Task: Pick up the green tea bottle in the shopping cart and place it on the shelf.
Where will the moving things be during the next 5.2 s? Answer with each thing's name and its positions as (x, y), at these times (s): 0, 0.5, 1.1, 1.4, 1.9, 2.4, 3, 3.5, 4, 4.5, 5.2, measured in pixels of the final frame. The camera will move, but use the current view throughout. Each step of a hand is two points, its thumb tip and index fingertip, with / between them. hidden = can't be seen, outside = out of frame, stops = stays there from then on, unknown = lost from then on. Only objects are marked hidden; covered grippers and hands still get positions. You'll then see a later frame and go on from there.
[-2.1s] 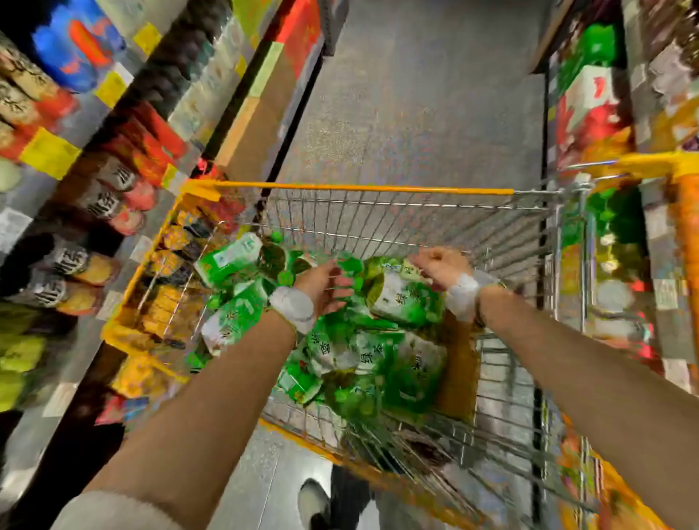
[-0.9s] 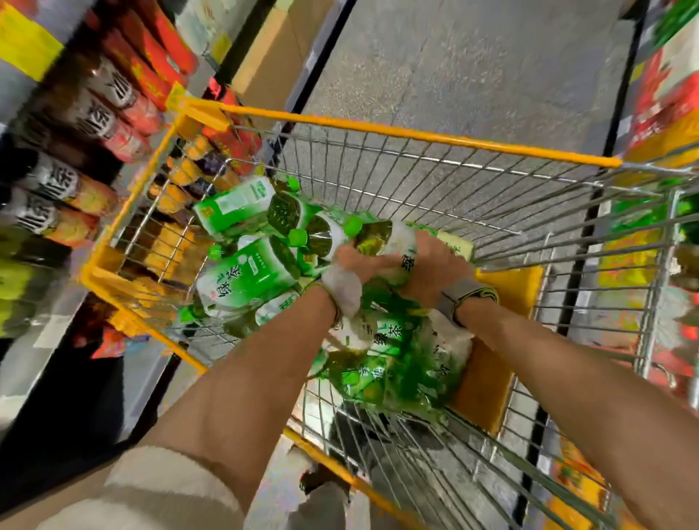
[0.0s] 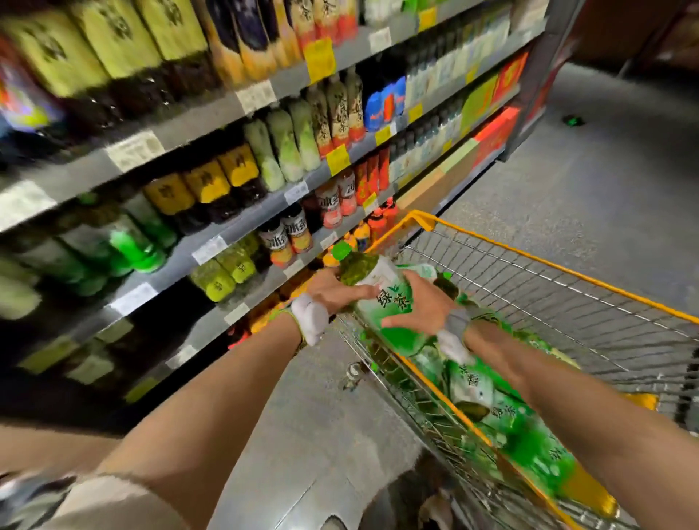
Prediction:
green tea bottle with green cap: (384, 301) (208, 333) (164, 350) (182, 355) (178, 346) (169, 320) (170, 312) (161, 292) (155, 277) (155, 280) hidden
left hand: (381, 286)/(364, 272) (205, 321)/(208, 303) (154, 347)/(155, 337) (171, 347)/(169, 341) (159, 331)/(160, 331) (149, 306)/(146, 304) (177, 317)/(147, 305) (166, 305)/(156, 302) (166, 294)/(163, 293) (164, 300)/(164, 302) (164, 329)/(167, 325)
right hand: (377, 324)/(395, 274) (220, 352)/(229, 311) (173, 361)/(172, 340) (186, 362)/(188, 347) (172, 347)/(176, 335) (162, 320)/(178, 313) (179, 319)/(193, 316) (173, 310)/(180, 287) (170, 295)/(183, 281) (175, 295)/(184, 288) (194, 303)/(194, 306)

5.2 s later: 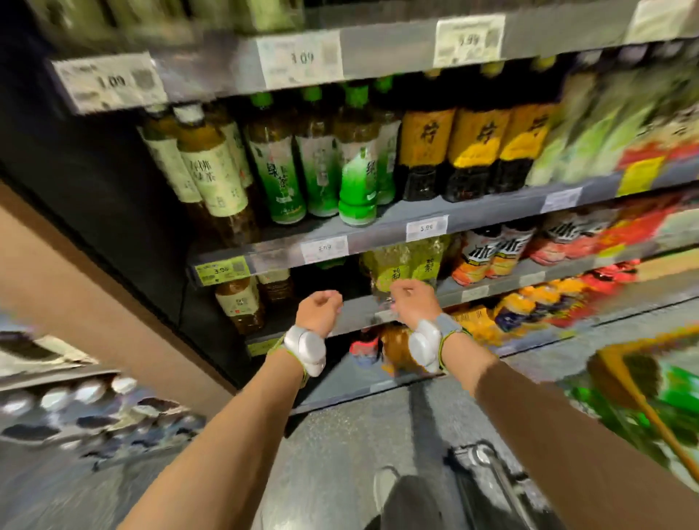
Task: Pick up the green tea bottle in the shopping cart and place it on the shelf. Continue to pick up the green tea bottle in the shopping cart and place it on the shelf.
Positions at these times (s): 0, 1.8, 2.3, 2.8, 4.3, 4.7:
green tea bottle with green cap: hidden outside outside outside (384, 393) (358, 344)
right hand: (392, 287)/(385, 291) outside outside outside (395, 372)/(396, 378) (361, 331)/(365, 334)

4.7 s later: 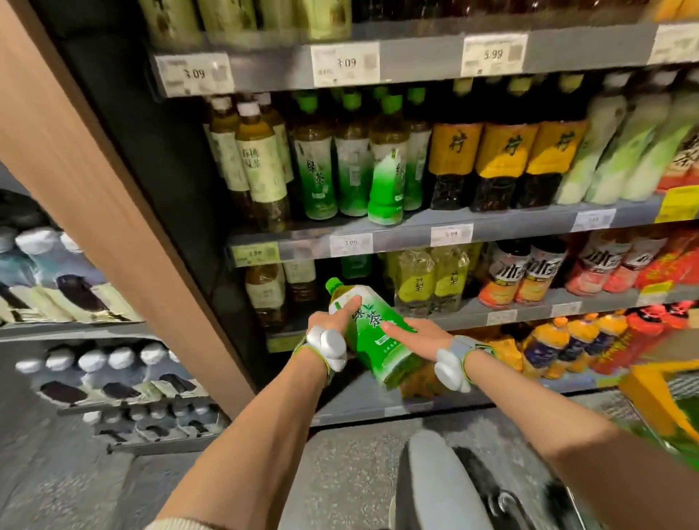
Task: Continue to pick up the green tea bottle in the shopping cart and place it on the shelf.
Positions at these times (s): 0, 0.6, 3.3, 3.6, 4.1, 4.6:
green tea bottle with green cap: (374, 333) (362, 313) (354, 260) (358, 265) (358, 265) hidden
left hand: (364, 297)/(347, 320) (353, 277)/(343, 286) (355, 277)/(348, 268) (352, 284)/(350, 283) (371, 296)/(372, 288) (496, 316)/(508, 307)
right hand: (378, 319)/(381, 328) (366, 299)/(368, 301) (361, 278)/(370, 268) (364, 288)/(371, 288) (425, 274)/(419, 289) outside/(683, 341)

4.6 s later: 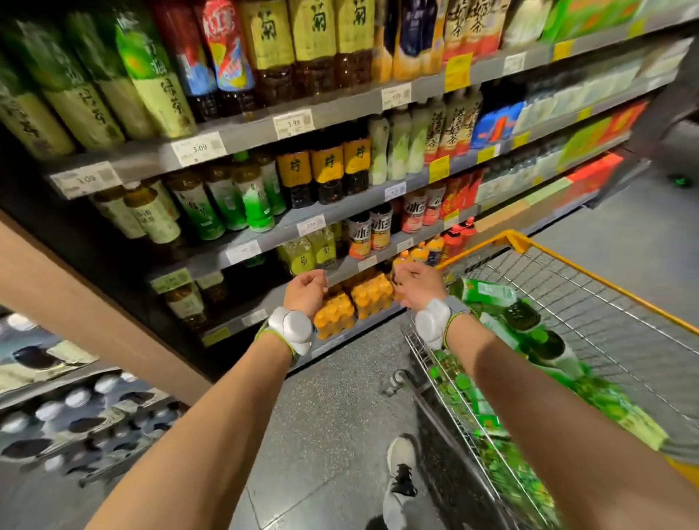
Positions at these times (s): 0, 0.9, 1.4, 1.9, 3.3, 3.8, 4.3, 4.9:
green tea bottle with green cap: hidden (561, 390) (553, 394) (544, 399) (470, 303) (331, 293) (283, 287) (271, 290)
left hand: (322, 281)/(327, 274) (510, 308)/(509, 310) (521, 372)/(510, 371) (524, 393)/(511, 393) (444, 332)/(444, 279) (331, 326)/(310, 278) (294, 316)/(270, 287) (275, 311)/(254, 286)
right hand: (394, 266)/(394, 267) (587, 333)/(579, 339) (559, 399)/(563, 399) (537, 399)/(546, 415) (454, 318)/(452, 261) (353, 287)/(386, 223) (293, 289)/(307, 258) (277, 298)/(290, 281)

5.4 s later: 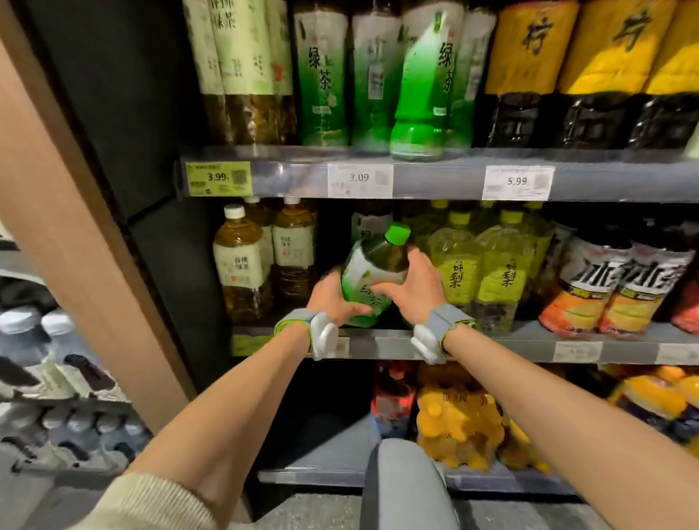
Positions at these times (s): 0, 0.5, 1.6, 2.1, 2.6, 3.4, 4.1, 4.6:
green tea bottle with green cap: (374, 275) (360, 264) (368, 242) (367, 240) (368, 238) hidden hidden hidden
left hand: (372, 314)/(352, 283) (377, 293)/(352, 271) (377, 260)/(354, 245) (360, 267)/(349, 255) (345, 284)/(337, 277) (566, 2)/(485, 65) unknown
right hand: (370, 284)/(398, 263) (360, 261)/(380, 222) (387, 236)/(389, 255) (369, 241)/(393, 208) (381, 265)/(390, 263) unknown

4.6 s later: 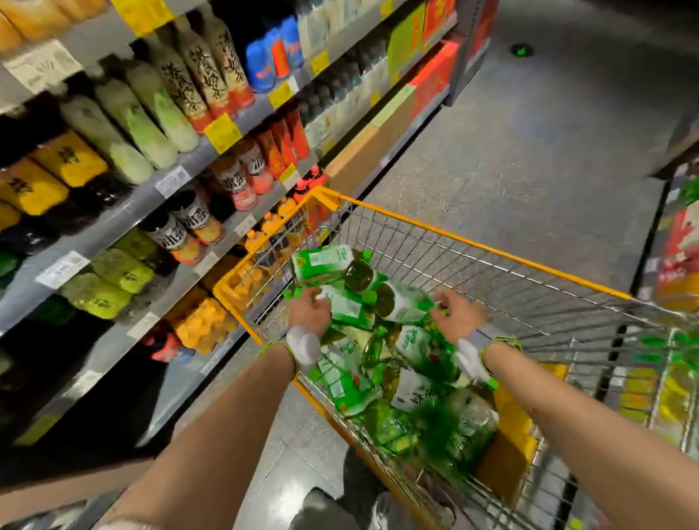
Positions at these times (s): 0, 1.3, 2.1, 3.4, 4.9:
green tea bottle with green cap: (402, 303) (399, 304) (291, 298) (44, 386) (51, 333)
left hand: (326, 299)/(321, 291) (368, 292)/(364, 297) (222, 290)/(226, 301) outside (8, 314)/outside
right hand: (429, 308)/(436, 295) (427, 288)/(434, 302) (344, 271)/(357, 279) (67, 360)/(97, 357) (63, 345)/(88, 336)

